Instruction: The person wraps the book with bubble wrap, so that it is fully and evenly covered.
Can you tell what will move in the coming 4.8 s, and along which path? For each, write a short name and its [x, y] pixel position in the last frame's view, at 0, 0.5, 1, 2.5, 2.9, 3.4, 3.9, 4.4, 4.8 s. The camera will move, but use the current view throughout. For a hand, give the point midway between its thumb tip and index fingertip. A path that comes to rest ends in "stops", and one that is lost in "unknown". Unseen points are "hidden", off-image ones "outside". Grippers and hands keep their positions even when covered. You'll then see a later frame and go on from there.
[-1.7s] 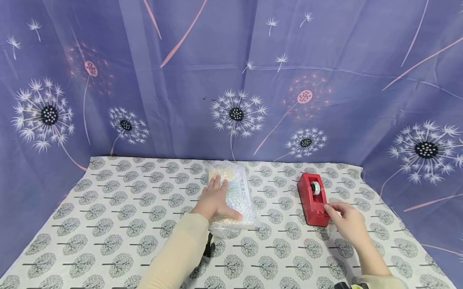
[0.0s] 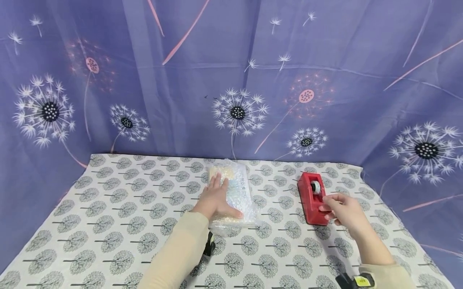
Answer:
strip of clear tape: [320, 198] [322, 203] [323, 205] [324, 216] [327, 221] [327, 218] [326, 216] stops
right hand: [326, 199] [324, 203] [327, 204] [332, 224] [328, 229] [336, 225] [329, 215] [326, 216] [325, 217]

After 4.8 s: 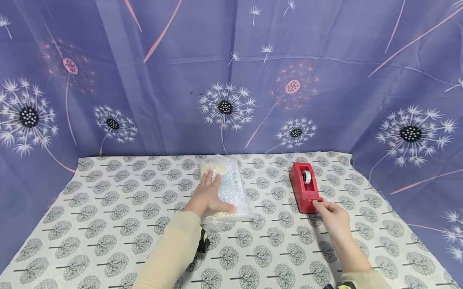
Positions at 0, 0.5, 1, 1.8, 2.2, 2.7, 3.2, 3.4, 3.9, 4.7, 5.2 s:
strip of clear tape: [315, 202] [316, 203] [316, 207] [318, 198] [317, 196] [313, 201] [309, 198] [306, 198] [298, 195] [282, 191] [268, 185]
right hand: [317, 204] [317, 206] [318, 208] [322, 198] [319, 200] [317, 205] [314, 200] [310, 199] [301, 195] [282, 189] [270, 185]

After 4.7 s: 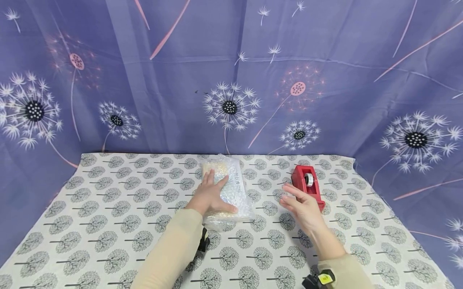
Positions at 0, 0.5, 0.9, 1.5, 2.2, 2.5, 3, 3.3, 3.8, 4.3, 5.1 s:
strip of clear tape: [284, 193] [270, 187] [260, 181] [249, 180] [238, 180] [234, 178] [230, 177] stops
right hand: [284, 191] [272, 187] [263, 182] [252, 181] [240, 180] [236, 178] stops

